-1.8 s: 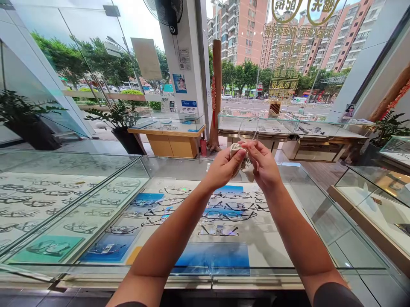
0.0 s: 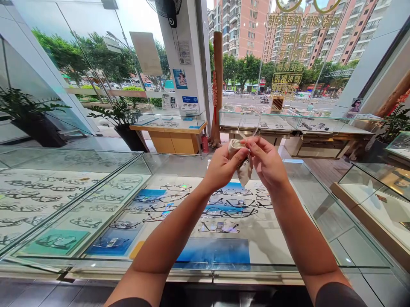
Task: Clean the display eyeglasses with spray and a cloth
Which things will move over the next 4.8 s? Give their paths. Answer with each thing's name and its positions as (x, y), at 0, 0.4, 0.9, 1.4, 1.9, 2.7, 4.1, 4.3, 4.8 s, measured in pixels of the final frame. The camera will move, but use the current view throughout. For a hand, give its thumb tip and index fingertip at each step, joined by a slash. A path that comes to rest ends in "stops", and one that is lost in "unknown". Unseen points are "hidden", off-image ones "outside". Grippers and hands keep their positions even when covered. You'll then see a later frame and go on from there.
clear-framed eyeglasses: (248, 143) (250, 143) (249, 144) (248, 143) (248, 143) (259, 144) (244, 146) (244, 146) (247, 140)
beige cleaning cloth: (241, 159) (245, 154) (244, 156) (245, 159) (241, 160) (214, 149) (220, 153) (220, 153) (212, 146)
left hand: (249, 150)/(247, 156) (250, 160)/(246, 159) (245, 154)/(244, 161) (245, 148)/(243, 159) (246, 147)/(246, 155) (217, 127)/(212, 145) (245, 163)/(234, 133) (244, 163)/(234, 133) (237, 148)/(221, 122)
right hand: (249, 141)/(244, 144) (251, 139)/(247, 145) (252, 140)/(246, 143) (250, 139)/(247, 144) (247, 140)/(243, 145) (264, 136)/(263, 141) (252, 152)/(254, 161) (252, 152)/(253, 161) (269, 133)/(266, 132)

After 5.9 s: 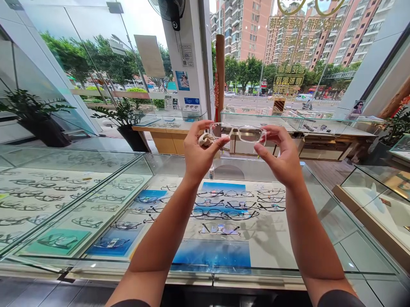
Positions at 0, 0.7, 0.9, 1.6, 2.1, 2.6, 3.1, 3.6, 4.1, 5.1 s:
clear-framed eyeglasses: (238, 133) (240, 132) (240, 132) (242, 131) (241, 131) (242, 132) (241, 131) (246, 130) (246, 131) (241, 130)
right hand: (255, 145)/(260, 131) (257, 142)/(264, 128) (256, 142)/(264, 128) (257, 141)/(263, 127) (259, 143)/(263, 122) (262, 142)/(267, 125) (262, 142)/(267, 126) (263, 141)/(271, 126) (263, 141)/(271, 127) (262, 141)/(267, 127)

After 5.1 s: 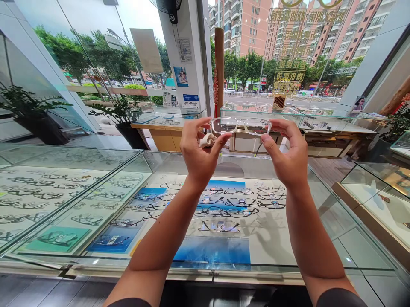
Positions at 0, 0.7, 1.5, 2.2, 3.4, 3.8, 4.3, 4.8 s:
clear-framed eyeglasses: (241, 126) (244, 126) (240, 124) (235, 127) (241, 129) (245, 131) (245, 139) (244, 141)
beige cleaning cloth: (207, 140) (209, 140) (205, 143) (209, 144) (212, 143) (214, 143) (218, 143) (224, 149)
left hand: (231, 135)/(213, 121) (230, 133)/(217, 121) (228, 135)/(207, 116) (230, 137)/(202, 115) (233, 137)/(213, 118) (235, 139)/(218, 120) (239, 143)/(225, 121) (245, 152)/(236, 126)
right hand: (263, 137)/(268, 123) (264, 136)/(270, 124) (263, 135)/(269, 116) (257, 138)/(263, 120) (274, 130)/(270, 128) (274, 129)/(269, 130) (269, 134)/(270, 126) (256, 145)/(256, 144)

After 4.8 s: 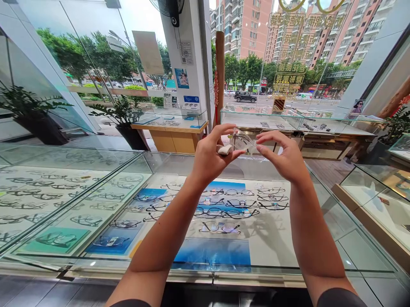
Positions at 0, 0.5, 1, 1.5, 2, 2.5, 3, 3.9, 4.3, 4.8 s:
clear-framed eyeglasses: (245, 142) (247, 149) (278, 148) (303, 223) (290, 234) (278, 230) hidden hidden (274, 217) (274, 217)
beige cleaning cloth: (225, 150) (226, 152) (233, 156) (228, 168) (214, 194) (221, 204) (228, 206) (223, 203) (223, 192) (228, 165)
black-framed eyeglasses: (274, 206) (274, 206) (274, 206) (274, 206) (274, 206) (274, 206) (274, 206) (277, 200) (277, 173) (251, 153)
left hand: (246, 154)/(237, 128) (249, 158)/(240, 131) (252, 155)/(247, 144) (243, 169)/(239, 169) (230, 195)/(227, 196) (234, 206)/(230, 206) (242, 209)/(236, 210) (238, 206)/(232, 207) (245, 185)/(238, 190) (249, 156)/(246, 157)
right hand: (257, 147)/(257, 146) (255, 153)/(253, 152) (286, 150)/(285, 150) (305, 217)/(302, 217) (287, 218)/(288, 220) (277, 213)/(277, 213) (292, 222)/(287, 210) (273, 202)/(277, 201) (282, 175)/(279, 178) (259, 156)/(246, 153)

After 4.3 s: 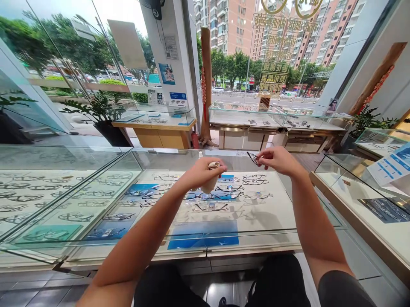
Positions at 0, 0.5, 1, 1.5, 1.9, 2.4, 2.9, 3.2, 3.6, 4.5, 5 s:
beige cleaning cloth: (211, 175) (214, 152) (212, 151) (203, 148) (193, 147) (215, 146) (222, 151) (196, 144) hidden hidden hidden
black-framed eyeglasses: (255, 159) (232, 142) (229, 142) (234, 142) (238, 144) (241, 132) (249, 123) (251, 123) (250, 123) (234, 136) (228, 141)
small white spray bottle: (201, 156) (201, 156) (201, 156) (201, 156) (201, 156) (201, 156) (201, 156) (201, 156) (201, 156) (211, 141) (206, 142)
left hand: (228, 168)/(224, 174) (231, 145)/(229, 147) (228, 144)/(226, 146) (217, 142)/(214, 144) (203, 131)/(201, 134) (229, 149)/(232, 141) (234, 154)/(238, 141) (200, 146)/(199, 145) (199, 164)/(193, 156) (209, 124)/(215, 144) (202, 124)/(210, 151)
right hand: (259, 160)/(257, 163) (238, 144)/(228, 142) (231, 139)/(231, 143) (237, 139)/(239, 145) (241, 142)/(245, 147) (244, 131)/(247, 133) (252, 123)/(253, 127) (254, 122)/(254, 127) (253, 122)/(254, 126) (232, 133)/(237, 139) (226, 138)/(230, 144)

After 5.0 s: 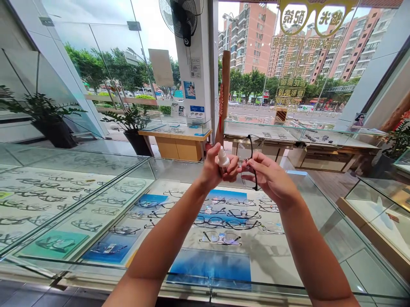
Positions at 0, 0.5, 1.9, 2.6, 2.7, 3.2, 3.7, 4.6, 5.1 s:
beige cleaning cloth: hidden (203, 181) (203, 181) (203, 181) (203, 181) (203, 181) (214, 178) (241, 170) (246, 175)
black-framed eyeglasses: (250, 163) (245, 167) (257, 156) (257, 155) (256, 155) (257, 155) (259, 155) (260, 153) (255, 154)
small white spray bottle: (224, 162) (231, 164) (202, 150) (187, 174) stops
left hand: (221, 141)/(227, 172) (234, 151)/(232, 172) (205, 155)/(203, 153) (193, 178)/(188, 174) (195, 179)/(189, 174) (198, 169)/(187, 157) (215, 177)/(212, 175) (242, 154)/(239, 164) (247, 160)/(246, 172)
right hand: (248, 159)/(252, 166) (242, 165)/(247, 171) (255, 152)/(259, 158) (255, 153)/(259, 158) (255, 153)/(260, 158) (256, 152)/(261, 158) (258, 152)/(262, 157) (259, 150)/(261, 155) (255, 152)/(256, 156)

